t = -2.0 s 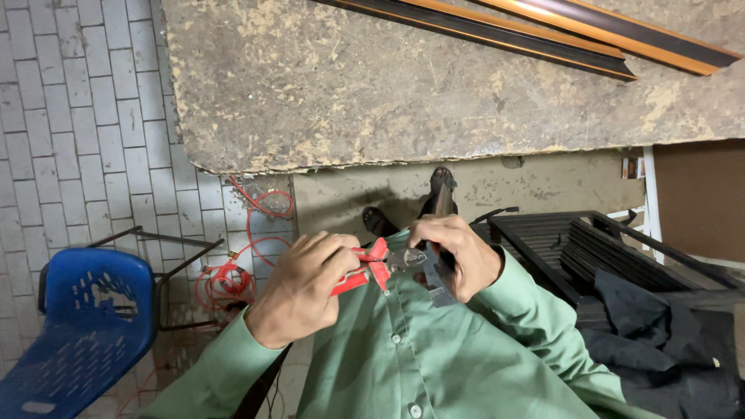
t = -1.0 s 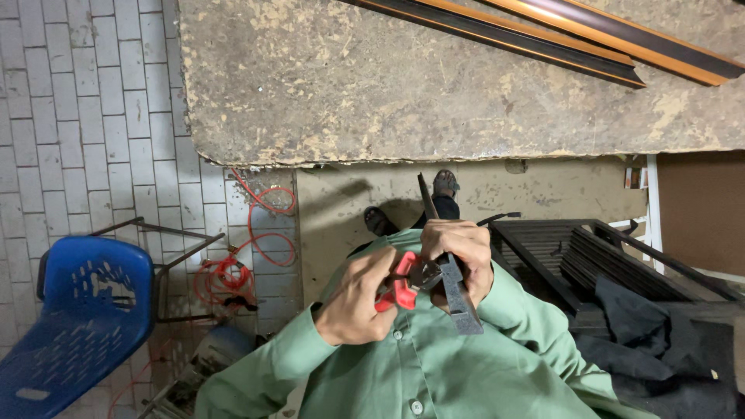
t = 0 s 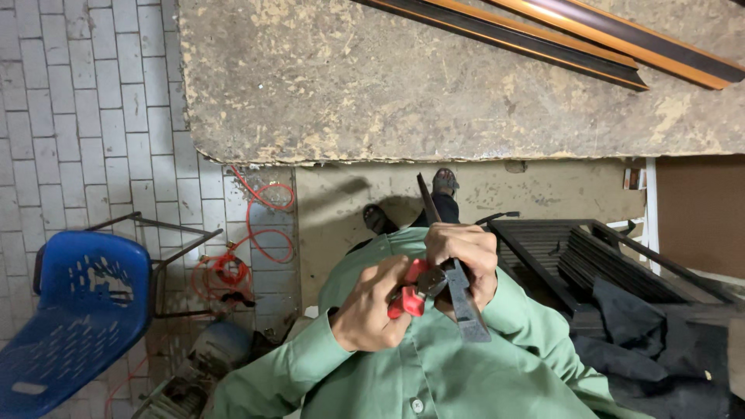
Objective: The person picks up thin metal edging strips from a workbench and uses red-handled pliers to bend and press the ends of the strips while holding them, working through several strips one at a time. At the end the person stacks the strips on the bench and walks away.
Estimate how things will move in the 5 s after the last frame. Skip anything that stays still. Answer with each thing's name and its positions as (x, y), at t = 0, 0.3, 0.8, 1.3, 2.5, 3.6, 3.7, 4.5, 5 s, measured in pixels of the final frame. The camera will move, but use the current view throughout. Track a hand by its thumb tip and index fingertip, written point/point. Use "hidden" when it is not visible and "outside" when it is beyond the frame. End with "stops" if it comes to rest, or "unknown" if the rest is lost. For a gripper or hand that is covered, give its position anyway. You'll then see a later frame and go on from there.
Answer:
red-handled pliers: (412, 291) (405, 277) (400, 279) (408, 305) (397, 309) (308, 219) (313, 218) (396, 289) (409, 296)
long black and copper edging strip: (447, 256) (449, 257) (450, 259) (440, 257) (442, 267) (455, 238) (459, 244) (463, 265) (469, 259)
left hand: (408, 303)/(413, 265) (383, 298)/(407, 245) (369, 299)/(389, 263) (396, 330)/(416, 288) (373, 324)/(400, 269) (326, 264)/(324, 219) (309, 259)/(312, 217) (372, 320)/(388, 291) (360, 335)/(386, 300)
right hand: (433, 281)/(442, 263) (438, 281)/(443, 259) (437, 281)/(444, 259) (439, 289)/(442, 271) (443, 314)/(440, 279) (490, 260)/(535, 199) (486, 271)/(510, 213) (458, 306)/(446, 226) (440, 259)/(444, 247)

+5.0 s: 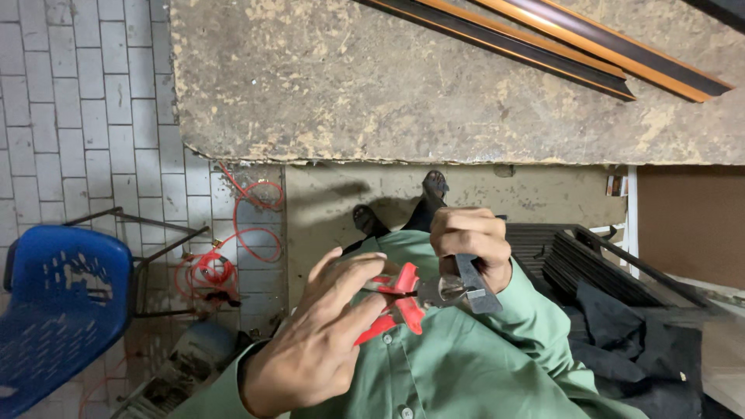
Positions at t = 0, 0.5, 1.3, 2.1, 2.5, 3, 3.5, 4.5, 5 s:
red-handled pliers: (403, 298) (396, 303) (326, 276) (386, 293) (393, 305) (400, 311) (399, 312) (395, 328) (403, 325)
long black and copper edging strip: (463, 262) (457, 263) (512, 239) (458, 269) (458, 268) (461, 270) (463, 274) (465, 290) (469, 291)
left hand: (352, 336)/(380, 302) (334, 332)/(370, 302) (277, 307)/(314, 264) (322, 323)/(361, 293) (318, 327)/(368, 302) (344, 325)/(377, 304) (337, 325)/(366, 309) (346, 341)/(367, 330) (339, 346)/(377, 326)
right hand: (434, 261)/(439, 250) (436, 261)/(436, 257) (548, 282)/(551, 270) (441, 294)/(432, 261) (424, 301)/(429, 279) (427, 310)/(433, 285) (431, 306)/(438, 286) (433, 322)/(437, 301) (437, 320)/(448, 303)

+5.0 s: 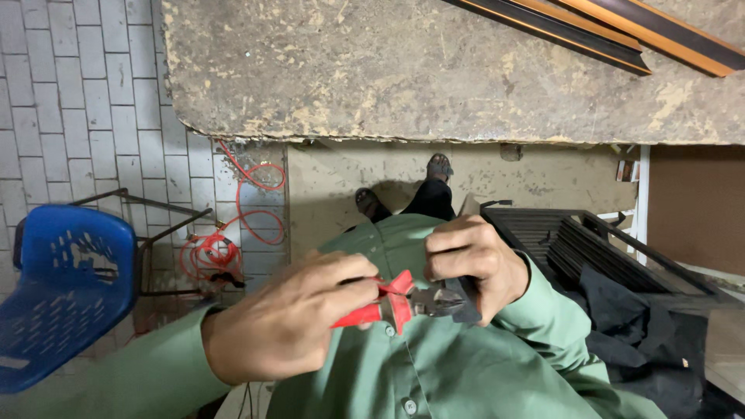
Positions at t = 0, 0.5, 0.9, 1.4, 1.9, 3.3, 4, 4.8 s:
red-handled pliers: (395, 303) (397, 303) (406, 309) (408, 312) (408, 310) (408, 309) (408, 303) (421, 293)
long black and copper edging strip: (464, 270) (463, 278) (473, 285) (476, 290) (475, 277) (478, 288) (472, 281) (474, 270)
left hand: (329, 322)/(368, 303) (326, 329)/(367, 311) (335, 327)/(379, 307) (362, 313)/(377, 306) (371, 301)/(380, 298) (363, 316)/(373, 305) (369, 304)/(386, 292) (417, 288)/(408, 276)
right hand: (431, 299)/(442, 282) (441, 290)/(441, 275) (438, 309)/(452, 285) (442, 317)/(448, 291) (446, 316)/(445, 292) (445, 308)/(448, 281) (436, 306)/(442, 282) (440, 294)/(462, 256)

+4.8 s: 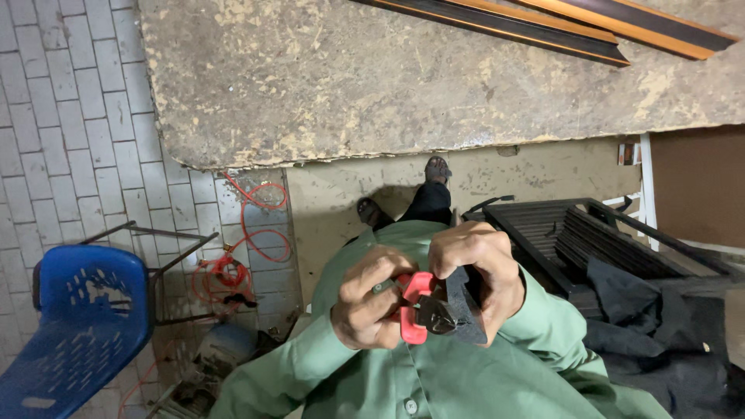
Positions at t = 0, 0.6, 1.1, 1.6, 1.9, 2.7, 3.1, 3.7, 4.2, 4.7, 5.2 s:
red-handled pliers: (417, 308) (388, 288) (368, 305) (337, 278) (358, 300) (368, 321) (382, 318) (308, 232) (384, 180) (481, 120) (504, 54)
long black and copper edging strip: (462, 285) (468, 274) (465, 253) (467, 254) (462, 251) (456, 238) (451, 234) (551, 187) (458, 182) (499, 152) (603, 79)
left hand: (413, 303)/(402, 292) (401, 296)/(408, 275) (328, 310)/(347, 291) (326, 325)/(338, 305) (314, 354)/(343, 318) (329, 343)/(343, 317) (324, 340)/(345, 318) (321, 248)/(310, 232) (368, 195)/(365, 184) (472, 138)/(474, 126) (479, 85)/(481, 70)
right hand: (431, 311)/(449, 272) (447, 283)/(448, 265) (446, 313)/(445, 266) (433, 301)/(447, 282) (433, 338)/(439, 281) (430, 324)/(430, 263) (433, 338)/(417, 259) (710, 151)/(704, 127) (683, 122)/(668, 115) (600, 156)/(672, 119) (579, 117)/(576, 76)

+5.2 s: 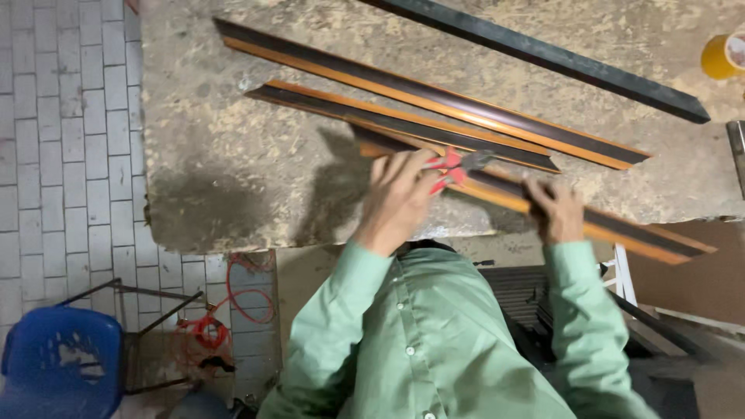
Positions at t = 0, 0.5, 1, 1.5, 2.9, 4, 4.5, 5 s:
red-handled pliers: (449, 169) (341, 275) (329, 293) (314, 273) (363, 251) (332, 358) (323, 363) (312, 396)
long black and copper edging strip: (530, 196) (565, 1) (420, 216) stops
shorter black and copper edging strip: (402, 125) (402, 125) (407, 131) (403, 164) (389, 281) (353, 362) (349, 367) (344, 387)
left hand: (431, 192)/(431, 180) (350, 288)/(339, 280) (339, 308)/(326, 298) (320, 298)/(316, 278) (384, 288)/(375, 251) (286, 397)/(318, 361) (268, 401)/(306, 368) (260, 417)/(291, 395)
right hand: (531, 207)/(524, 174) (485, 75)/(488, 27) (407, 157)/(405, 119) (401, 185)/(403, 154) (394, 268)/(392, 248) (371, 337)/(380, 313) (367, 336)/(372, 322) (361, 414)/(365, 379)

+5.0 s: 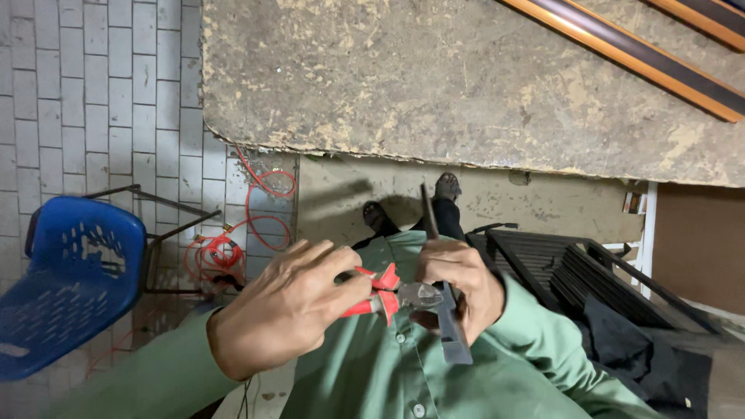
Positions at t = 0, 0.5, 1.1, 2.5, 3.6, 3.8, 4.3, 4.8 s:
red-handled pliers: (383, 292) (380, 323) (407, 305) (407, 295) (413, 275) (429, 290) (436, 275) (427, 266)
shorter black and copper edging strip: (441, 277) (445, 292) (454, 279) (464, 279) (485, 282) (492, 267) (498, 267) (491, 262)
left hand: (327, 304)/(362, 287) (329, 332)/(355, 321) (387, 312)/(407, 294) (384, 297)/(405, 285) (382, 275)/(383, 262) (402, 306)/(419, 293) (404, 294)/(424, 275) (382, 279)/(388, 266)
right hand: (425, 321)/(432, 288) (442, 348)/(433, 311) (447, 307)/(452, 284) (452, 297)/(469, 244) (463, 299)/(481, 230) (472, 287)/(516, 229) (471, 272)/(497, 237) (477, 260)/(492, 229)

